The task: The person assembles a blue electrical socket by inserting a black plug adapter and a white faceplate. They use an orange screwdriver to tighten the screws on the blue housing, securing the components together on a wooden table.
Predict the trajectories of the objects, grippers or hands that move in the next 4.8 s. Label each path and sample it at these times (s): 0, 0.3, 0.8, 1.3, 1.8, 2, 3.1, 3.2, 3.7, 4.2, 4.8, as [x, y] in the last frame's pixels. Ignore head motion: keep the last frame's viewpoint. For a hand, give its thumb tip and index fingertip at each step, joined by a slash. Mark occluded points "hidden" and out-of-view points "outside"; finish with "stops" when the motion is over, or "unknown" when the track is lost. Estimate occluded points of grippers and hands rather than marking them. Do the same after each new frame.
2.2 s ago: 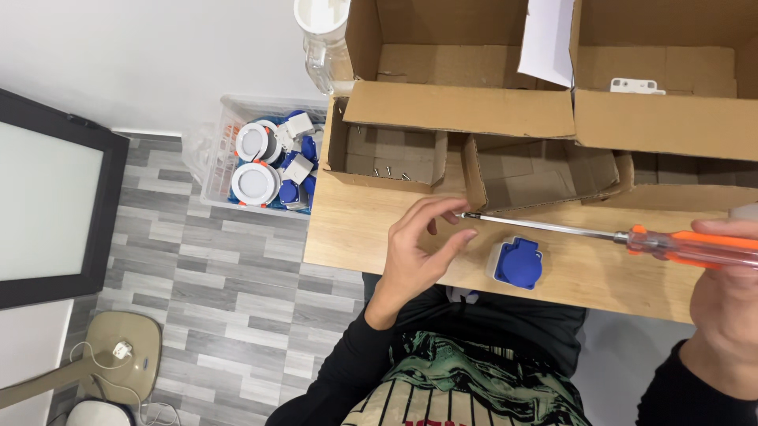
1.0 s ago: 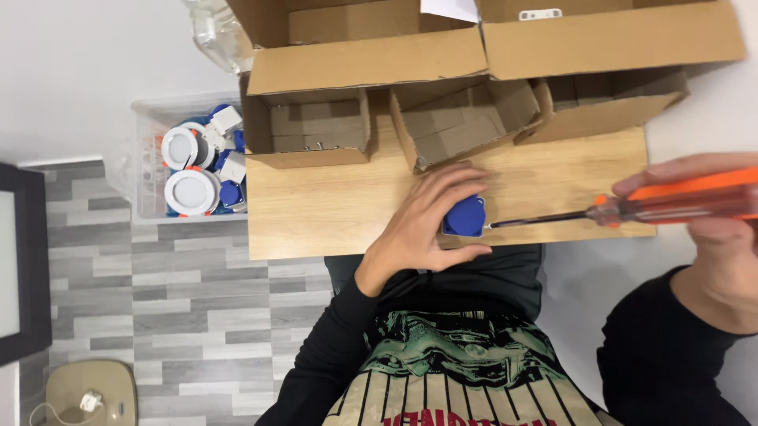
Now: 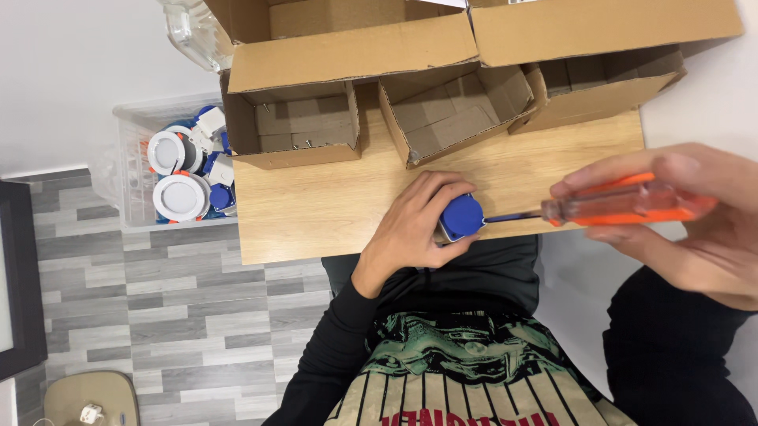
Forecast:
orange screwdriver: [598, 207] [592, 199] [592, 228] [596, 214] [574, 235] [587, 218] [574, 221] [568, 221] [562, 217] [591, 224] [583, 206]
right hand: [630, 185]/[583, 183] [540, 220]/[650, 133] [629, 222]/[595, 208] [526, 244]/[597, 204] [617, 243]/[583, 231] [564, 249]/[601, 182] [502, 261]/[583, 182] [508, 271]/[576, 184] [554, 262]/[561, 190] [545, 251]/[569, 189] [510, 223]/[563, 176]

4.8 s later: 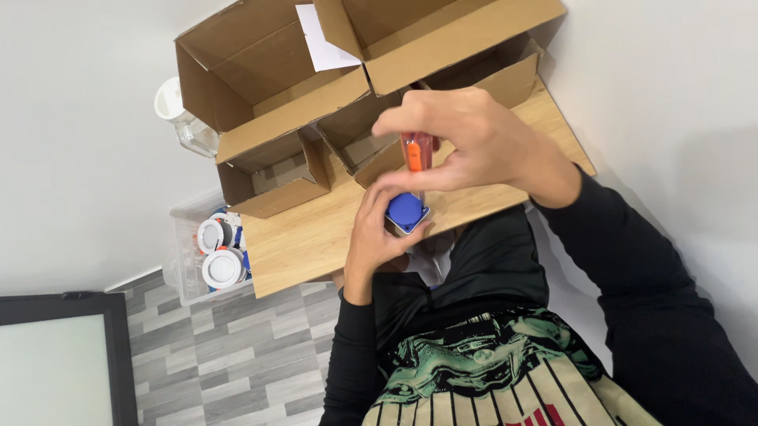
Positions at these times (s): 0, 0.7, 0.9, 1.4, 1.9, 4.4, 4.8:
orange screwdriver: [416, 155] [406, 152] [408, 153] [435, 135] [367, 127] hidden hidden
blue electrical socket: [406, 212] [403, 210] [402, 209] [402, 207] [399, 201] [374, 172] [374, 172]
left hand: [430, 220]/[409, 189] [429, 220]/[407, 188] [427, 218]/[405, 189] [428, 216]/[402, 188] [416, 224]/[401, 176] [251, 23]/[240, 7] [248, 23]/[235, 7]
right hand: [379, 184]/[380, 136] [401, 182]/[375, 127] [387, 179]/[371, 125] [435, 164]/[424, 91] [368, 120]/[366, 101] unknown

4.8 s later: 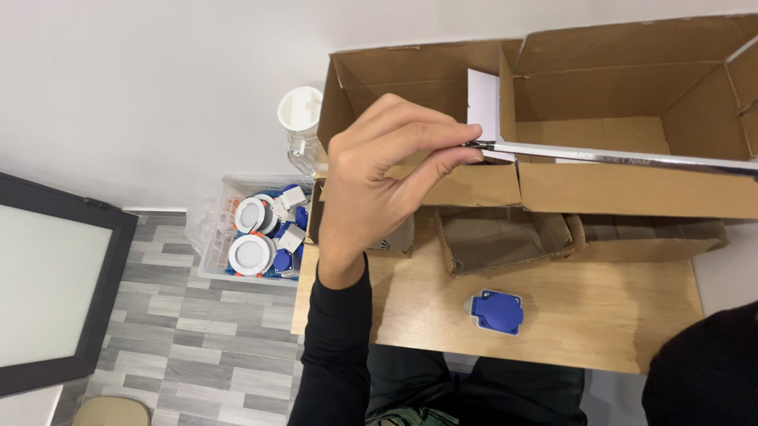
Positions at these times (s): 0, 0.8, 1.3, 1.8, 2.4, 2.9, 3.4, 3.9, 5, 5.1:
orange screwdriver: hidden hidden [661, 321] [629, 295] [600, 273] [607, 283] [584, 303] [620, 298] [621, 310] [631, 319]
blue electrical socket: [497, 311] [497, 311] [503, 335] [506, 328] [510, 319] [498, 318] stops
small metal screw: [471, 144] [522, 266] [544, 318] hidden hidden hidden hidden hidden hidden hidden
left hand: [477, 151]/[478, 135] [525, 312]/[530, 280] [477, 313]/[498, 316] [485, 315]/[495, 310] [521, 363]/[547, 284] [503, 363]/[526, 302] [508, 359]/[531, 302] stops

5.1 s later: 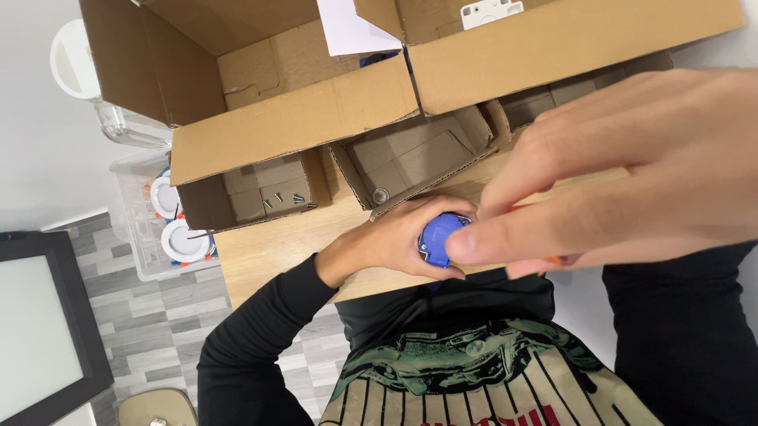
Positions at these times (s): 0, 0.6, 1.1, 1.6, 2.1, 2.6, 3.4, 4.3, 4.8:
orange screwdriver: [557, 259] [530, 247] [513, 235] [522, 251] [533, 272] [568, 285] [556, 246] [526, 205] [443, 180]
right hand: [488, 291]/[441, 226] [534, 231]/[439, 236] [468, 255]/[451, 213] [491, 323]/[440, 231] [463, 269]/[479, 230] [473, 290]/[460, 232] [497, 268]/[448, 213] [521, 259]/[483, 161] unknown

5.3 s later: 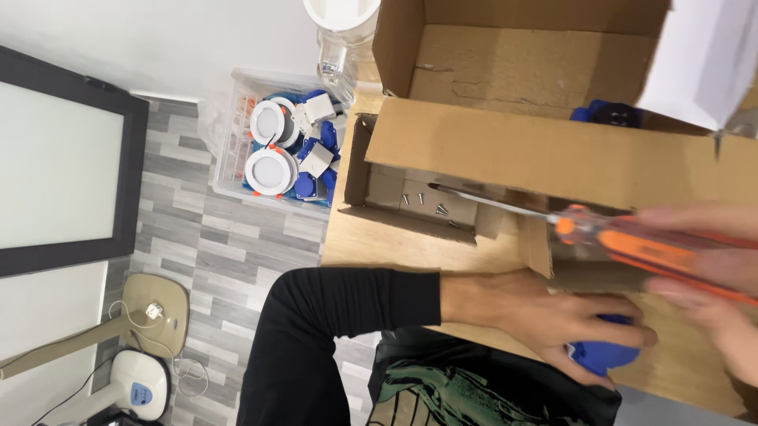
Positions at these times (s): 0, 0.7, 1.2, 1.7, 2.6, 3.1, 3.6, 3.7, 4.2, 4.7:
orange screwdriver: [604, 233] [534, 225] [700, 199] outside outside outside outside outside outside outside
blue electrical socket: [604, 347] [604, 353] [605, 340] [605, 340] [605, 340] [605, 340] [619, 353] [614, 344] [596, 347] [596, 340]
small metal screw: [422, 198] [419, 195] [496, 156] [552, 128] [599, 120] [557, 210] [605, 341] [626, 352] [643, 363] hidden
left hand: [613, 387]/[649, 339] [612, 381]/[639, 338] outside unknown
right hand: [663, 278]/[651, 216] [590, 259]/[571, 224] unknown

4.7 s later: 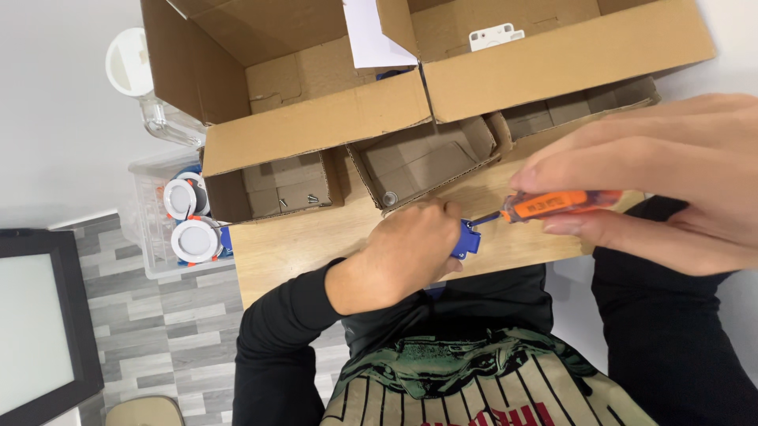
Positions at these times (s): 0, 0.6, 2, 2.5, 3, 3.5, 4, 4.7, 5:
orange screwdriver: [545, 205] [506, 179] [537, 201] [470, 186] [531, 194] [485, 170] [494, 186] [513, 196] [491, 192]
blue electrical socket: [463, 239] [452, 234] [441, 220] stops
left hand: [457, 270]/[441, 224] [467, 269]/[474, 209] [467, 243]/[453, 195] stops
right hand: [557, 224]/[527, 179] [494, 211]/[471, 142] [552, 182]/[460, 187] [447, 226]/[442, 166] [536, 188]/[460, 176] [440, 227]/[452, 139] [500, 217]/[441, 169] [533, 181]/[445, 177] [476, 201]/[442, 170]

